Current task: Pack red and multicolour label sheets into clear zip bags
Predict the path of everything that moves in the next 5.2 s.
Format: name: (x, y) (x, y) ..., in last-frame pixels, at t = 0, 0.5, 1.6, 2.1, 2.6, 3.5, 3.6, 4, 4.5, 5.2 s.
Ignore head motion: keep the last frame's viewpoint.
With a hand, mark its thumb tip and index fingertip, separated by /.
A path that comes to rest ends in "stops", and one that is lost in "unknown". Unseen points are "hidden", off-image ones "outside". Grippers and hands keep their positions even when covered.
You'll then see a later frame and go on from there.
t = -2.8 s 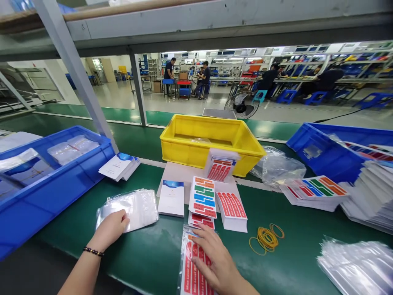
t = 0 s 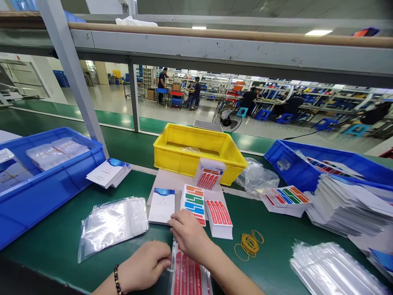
clear zip bag: (183, 269) (225, 262) (225, 262) (225, 262) (225, 262) (202, 264) (203, 266) (202, 267) (200, 266) (198, 266)
white and blue booklet: (162, 205) (159, 229) (179, 257) (182, 220) hidden hidden hidden hidden hidden hidden
multicolour label sheet: (194, 203) (194, 203) (198, 249) (193, 249) (190, 245) hidden hidden hidden hidden hidden
red label sheet: (219, 213) (219, 213) (219, 213) (218, 211) (218, 211) (215, 212) (211, 214) (205, 227) (204, 234) (195, 271)
left hand: (168, 259)/(166, 270) (148, 220)/(166, 238) (189, 221)/(204, 236) (194, 224)/(199, 237) (186, 219)/(196, 228) (193, 244)/(195, 253) (195, 250)/(196, 263) (199, 244)/(196, 250) (200, 251)/(198, 257) (196, 239)/(185, 241)
right hand: (174, 229)/(168, 226) (166, 244)/(166, 246) (210, 214)/(212, 223) (220, 223)/(216, 215) (227, 228)/(221, 215) (231, 214)/(229, 213) (229, 214)/(228, 214) (218, 219)/(217, 218) (215, 223)/(215, 224) (204, 242)/(202, 247)

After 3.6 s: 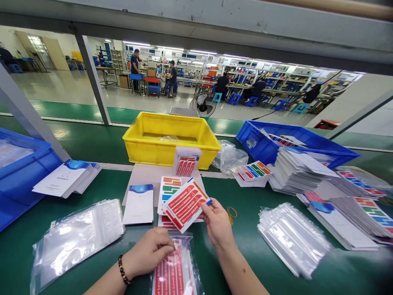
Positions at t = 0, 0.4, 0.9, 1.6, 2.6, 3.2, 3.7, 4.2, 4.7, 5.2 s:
clear zip bag: (178, 264) (176, 268) (175, 267) (172, 267) (171, 268) (168, 275) (170, 271) stops
clear zip bag: hidden hidden hidden hidden hidden hidden hidden hidden (124, 250) (145, 252)
red label sheet: (187, 204) (181, 220) (181, 227) (172, 269) (170, 269) (167, 277) hidden hidden hidden hidden
left hand: (173, 246)/(174, 259) (175, 240)/(173, 246) (177, 246)/(175, 253) (171, 236)/(161, 239) (172, 232)/(166, 237) (173, 236)/(169, 245) (146, 220)/(153, 218) (93, 230)/(88, 242) (127, 253)/(123, 268) (163, 236)/(158, 251)
right hand: (203, 202)/(203, 200) (193, 209)/(193, 207) (191, 214)/(192, 214) (181, 236)/(179, 241) (177, 233)/(178, 238) (173, 235)/(175, 244) (151, 292)/(148, 248) outside/(146, 251) (156, 263)/(149, 250) (163, 255)/(156, 243)

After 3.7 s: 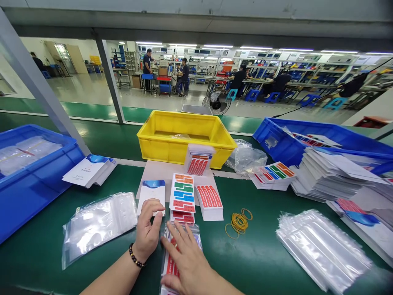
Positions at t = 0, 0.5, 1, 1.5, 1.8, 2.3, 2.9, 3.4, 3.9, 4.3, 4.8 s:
clear zip bag: hidden hidden (136, 248) (163, 247) (169, 252) (189, 259) (181, 281) (165, 270) (207, 261) stops
white and blue booklet: (152, 194) (152, 194) (152, 194) (152, 194) (152, 194) (152, 194) (152, 194) (152, 194) (153, 240) (172, 252) (177, 250)
left hand: (160, 212)/(166, 211) (111, 217)/(108, 227) (141, 241)/(138, 254) (175, 229)/(170, 243) (180, 237)/(171, 252) (179, 236)/(166, 252) (164, 263)/(167, 272) (163, 250)/(158, 257) (147, 232)/(156, 229) (170, 255)/(180, 242) (174, 237)/(186, 241)
right hand: (163, 279)/(161, 239) (164, 290)/(158, 241) (168, 253)/(161, 240) (175, 247)/(168, 235) (179, 240)/(185, 255) (187, 228)/(187, 239) (189, 265)/(190, 280) (155, 217)/(150, 205) (174, 215)/(169, 209) (184, 204)/(181, 200) (196, 204)/(187, 199)

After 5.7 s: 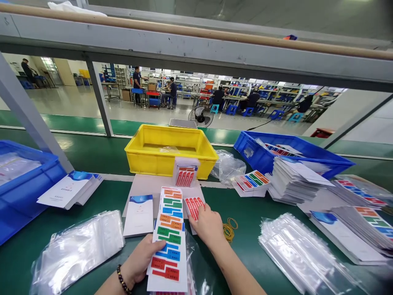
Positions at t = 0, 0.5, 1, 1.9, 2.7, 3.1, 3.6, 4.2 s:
clear zip bag: (198, 270) (198, 270) (198, 270) hidden (170, 278) (170, 280) (168, 274) (169, 273)
multicolour label sheet: (167, 247) (165, 243) (165, 266) outside hidden hidden hidden hidden
red label sheet: (195, 207) (199, 209) (168, 237) (171, 258) (182, 229) (175, 245) (169, 279) (170, 276)
left hand: (171, 240)/(171, 240) (166, 229)/(172, 235) (162, 228)/(175, 237) (177, 254)/(183, 252) (169, 251)/(170, 260) (169, 248)/(171, 256) (171, 244)/(166, 244) (167, 240)/(161, 247)
right hand: (192, 214)/(199, 212) (201, 213)/(208, 206) (175, 238)/(181, 247) (182, 231)/(186, 233) (196, 217)/(195, 219) (185, 229)/(181, 223) (181, 248)/(172, 237) (179, 241)/(181, 248)

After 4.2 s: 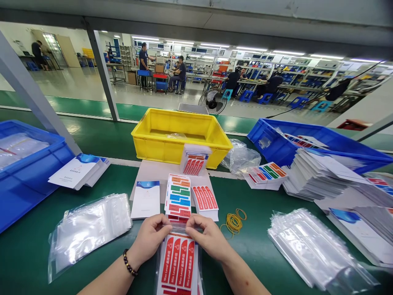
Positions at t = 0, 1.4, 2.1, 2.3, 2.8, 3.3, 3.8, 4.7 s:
clear zip bag: (178, 261) (177, 277) stops
clear zip bag: hidden hidden (142, 264) (138, 261) (157, 264) (153, 276) (144, 276) (194, 269)
white and blue booklet: (146, 199) (146, 199) (146, 199) (146, 199) (146, 199) (146, 199) (146, 199) (149, 256)
left hand: (175, 226)/(169, 232) (99, 233)/(91, 243) (159, 243)/(154, 258) (159, 235)/(153, 255) (163, 244)/(155, 262) (156, 242)/(159, 240) (139, 258)/(136, 269) (146, 250)/(157, 250)
right hand: (187, 228)/(189, 234) outside/(157, 246) (164, 251)/(151, 233) (163, 254)/(152, 237) (172, 237)/(172, 249) (170, 250)/(159, 251) (152, 229)/(144, 223) (182, 213)/(177, 201)

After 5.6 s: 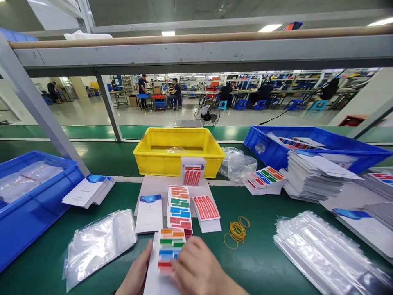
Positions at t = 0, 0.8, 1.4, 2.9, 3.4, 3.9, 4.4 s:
clear zip bag: (191, 271) (191, 271) (191, 271) (191, 271) (181, 274) (179, 274) (174, 267)
white and blue booklet: (157, 277) (160, 268) (176, 275) hidden hidden hidden hidden
multicolour label sheet: (171, 250) (176, 246) (175, 243) hidden hidden hidden hidden
red label sheet: (206, 207) (204, 206) (189, 216) (187, 240) (194, 229) (186, 243) (175, 279)
left hand: (158, 240)/(175, 249) (176, 231)/(179, 235) (167, 222)/(180, 229) (184, 251)/(187, 256) (182, 253)/(185, 262) (181, 246)/(183, 254) (176, 237)/(178, 245)
right hand: (172, 270)/(169, 266) (206, 218)/(203, 213) (202, 229)/(192, 222) (197, 225)/(196, 227) (204, 215)/(202, 215) (195, 225)/(195, 220) (184, 260)/(180, 257)

